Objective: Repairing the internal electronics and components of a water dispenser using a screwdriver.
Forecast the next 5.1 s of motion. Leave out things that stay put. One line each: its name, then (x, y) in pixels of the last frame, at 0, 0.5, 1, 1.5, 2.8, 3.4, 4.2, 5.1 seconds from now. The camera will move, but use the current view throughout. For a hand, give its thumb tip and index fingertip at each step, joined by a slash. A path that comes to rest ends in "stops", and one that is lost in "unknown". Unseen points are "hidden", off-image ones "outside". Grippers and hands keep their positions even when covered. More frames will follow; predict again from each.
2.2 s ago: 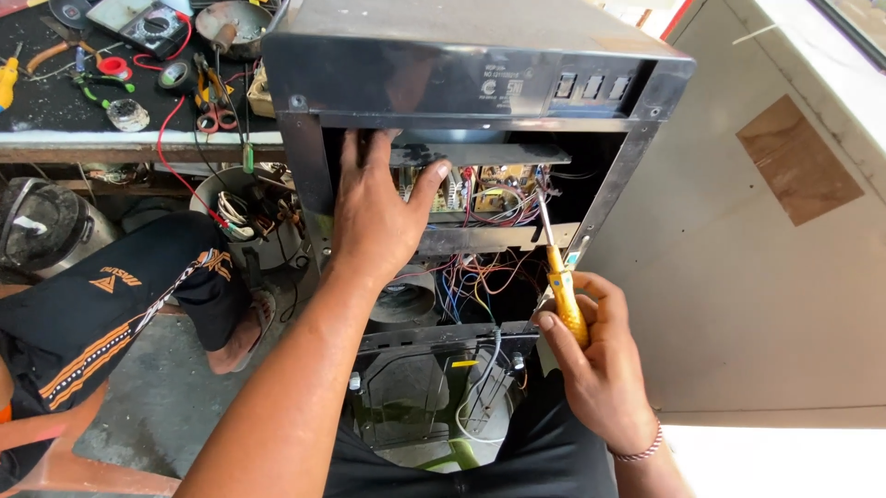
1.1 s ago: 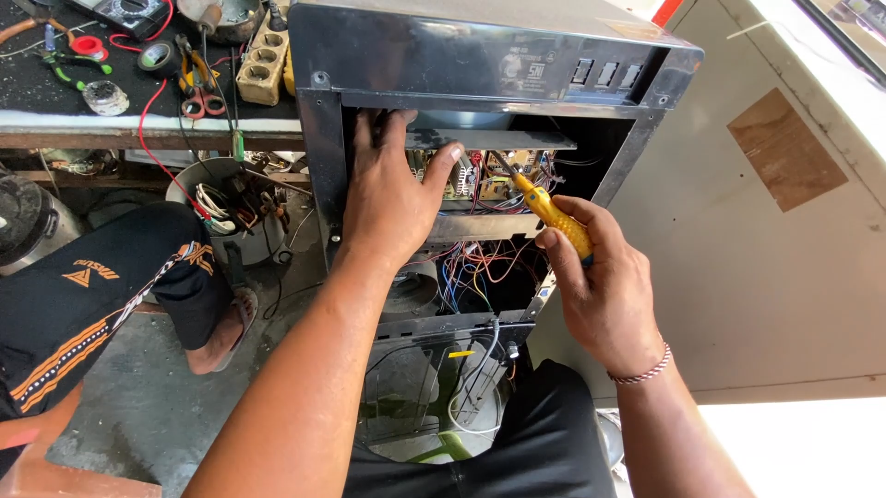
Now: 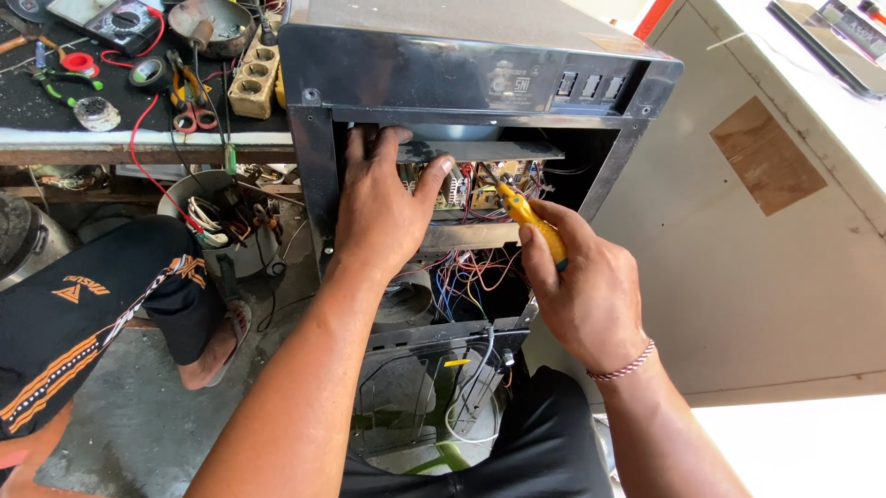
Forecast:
yellow-handled screwdriver: (521, 209) (512, 206) (513, 202) (509, 186) (509, 184) (511, 188) (512, 186) (531, 208)
left hand: (449, 165)/(407, 139) (448, 160)/(407, 137) (444, 157)/(409, 140) (444, 156)/(408, 140) (445, 161)/(405, 139) (448, 164)/(405, 140) (447, 168)/(406, 137) (483, 207)/(493, 191)
right hand: (530, 233)/(533, 205) (512, 237)/(523, 205) (513, 224)/(529, 209) (520, 206)/(520, 192) (526, 213)/(518, 190) (515, 215)/(517, 187) (531, 220)/(512, 195) (534, 230)/(531, 197)

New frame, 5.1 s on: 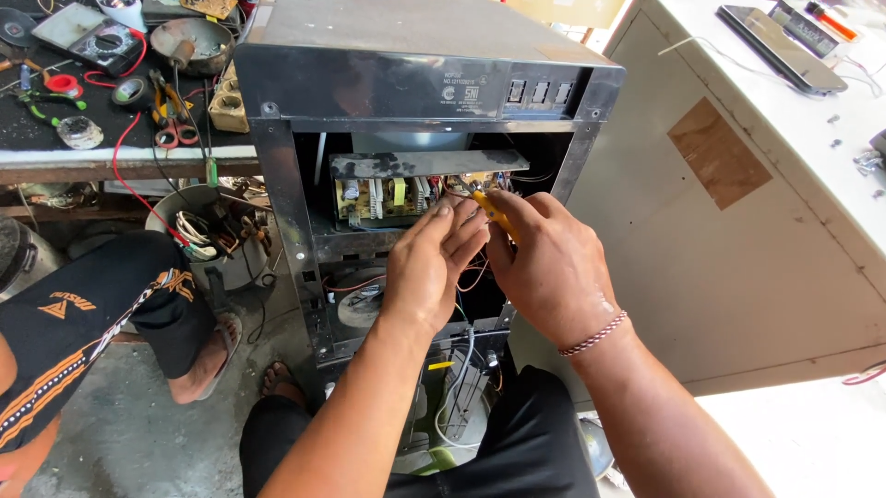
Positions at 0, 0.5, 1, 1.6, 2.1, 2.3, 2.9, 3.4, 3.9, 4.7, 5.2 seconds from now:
yellow-handled screwdriver: (491, 210) (501, 217) (559, 233) (481, 180) (464, 201) (461, 196) (545, 215) (495, 268) (421, 200) (415, 152) (416, 154)
left hand: (448, 211)/(459, 196) (445, 197)/(463, 181) (438, 208)/(446, 188) (417, 167)/(401, 149) (416, 164)/(403, 150) (418, 163)/(405, 149) (420, 172)/(401, 152) (442, 215)/(434, 178) (430, 200)/(429, 192) (414, 161)/(390, 168) (415, 165)/(392, 169)
right hand: (495, 231)/(492, 200) (504, 233)/(500, 205) (561, 259)/(559, 224) (464, 189)/(471, 178) (448, 187)/(455, 172) (442, 183)/(449, 169) (503, 211)/(507, 200) (481, 291)/(489, 267) (491, 212)/(485, 201) (439, 178)/(443, 169) (439, 175)/(443, 168)

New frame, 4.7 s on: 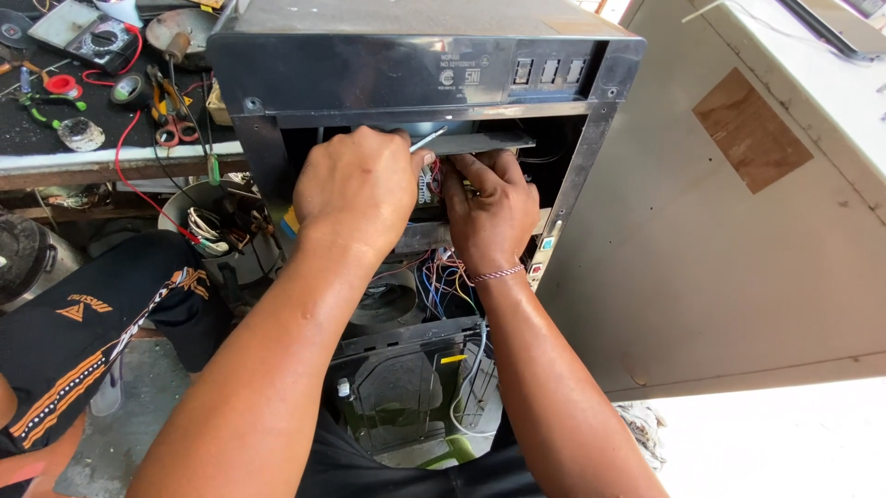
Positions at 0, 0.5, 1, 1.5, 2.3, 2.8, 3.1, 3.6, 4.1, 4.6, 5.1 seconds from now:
yellow-handled screwdriver: (419, 144) (420, 146) (420, 145) (420, 145) (417, 145) (415, 145) (410, 146) (410, 201) (520, 271) (528, 228) (517, 214)
left hand: (419, 154)/(394, 161) (419, 158)/(395, 162) (419, 159)/(398, 158) (420, 162)/(399, 158) (420, 163)/(399, 159) (420, 166)/(399, 161) (419, 168)/(399, 156) (417, 197)/(430, 186) (434, 230)/(476, 215) (450, 197)/(462, 175) (434, 186)/(456, 166)
right hand: (447, 170)/(450, 160) (446, 167)/(451, 159) (447, 167)/(447, 157) (449, 165)/(453, 167) (446, 164)/(446, 169) (445, 166)/(447, 169) (466, 170)/(467, 166) (442, 300)/(444, 269) (520, 298)/(512, 270) (526, 252)/(533, 214) (522, 237)/(527, 201)

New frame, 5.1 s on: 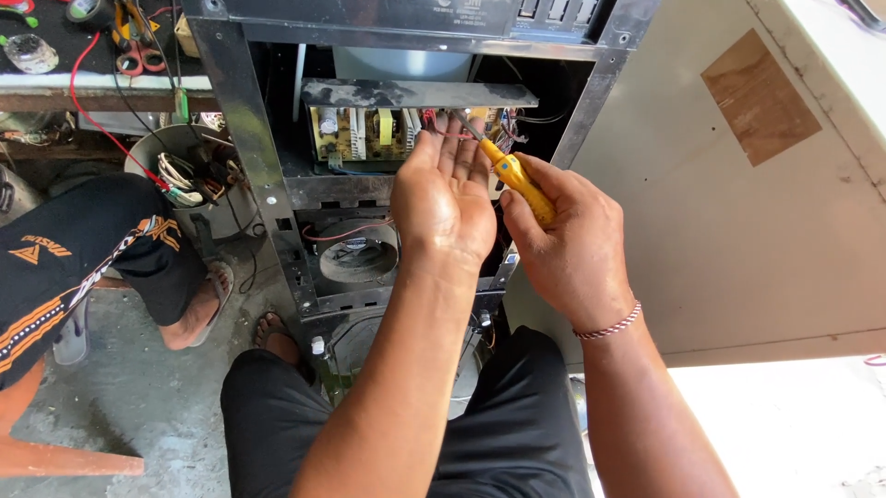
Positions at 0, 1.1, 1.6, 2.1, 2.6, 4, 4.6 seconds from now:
yellow-handled screwdriver: (508, 169) (507, 155) (502, 152) (482, 144) (482, 143) (492, 142) (491, 149)
right hand: (511, 193)/(520, 155) (517, 182)/(517, 137) (516, 181)/(503, 137) (501, 167)/(475, 128) (496, 171)/(477, 131) (504, 163)/(489, 119) (501, 172)/(483, 129)

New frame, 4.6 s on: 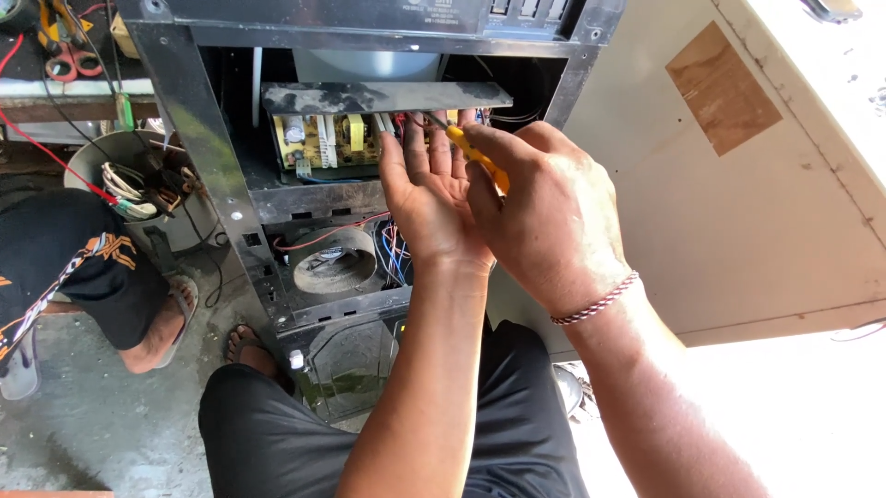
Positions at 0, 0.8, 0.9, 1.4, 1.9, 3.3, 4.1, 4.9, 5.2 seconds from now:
yellow-handled screwdriver: (471, 148) (495, 168) (495, 170) (525, 195) (573, 211) (484, 361) outside (495, 263) (388, 234)
left hand: (386, 137)/(415, 113) (406, 116)/(440, 109) (410, 119)/(435, 111) (414, 127)/(430, 119) (412, 158)/(429, 145) (441, 349)/(455, 345) (408, 371)/(427, 371) (281, 182)/(317, 158) (286, 110)/(333, 75)
right hand: (482, 171)/(461, 127) (504, 186)/(492, 149) (504, 190)/(494, 155) (527, 208)/(521, 181) (579, 230)/(576, 197) (474, 363)/(466, 339) outside (506, 290)/(489, 253) (402, 282)/(394, 229)

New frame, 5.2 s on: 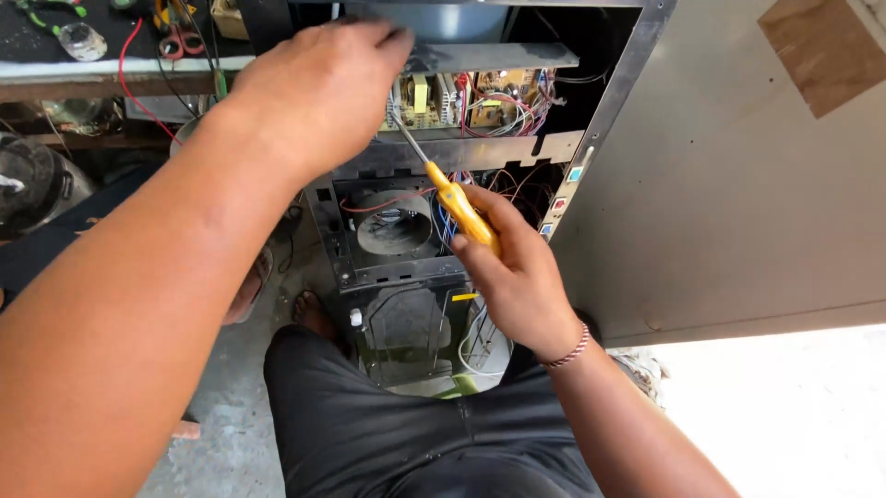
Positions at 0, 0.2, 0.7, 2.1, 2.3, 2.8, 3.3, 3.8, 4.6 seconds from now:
yellow-handled screwdriver: (451, 196) (430, 172) (465, 160) (403, 127) (405, 132) (377, 166) (350, 210) (312, 172) (320, 145)
left hand: (363, 74)/(407, 41) (357, 78)/(386, 67) (371, 89)/(392, 41) (358, 162)/(356, 57) (370, 169)/(360, 72) (361, 202)/(371, 150) (343, 229)/(359, 193) (319, 198)/(313, 156) (327, 170)/(319, 123)
right hand: (462, 243)/(457, 192) (434, 212)/(436, 164) (466, 193)/(482, 160) (408, 161)/(412, 119) (411, 167)/(416, 123) (391, 221)/(389, 165) (399, 106)/(394, 56) (376, 78)/(356, 33) (373, 73)/(362, 37)

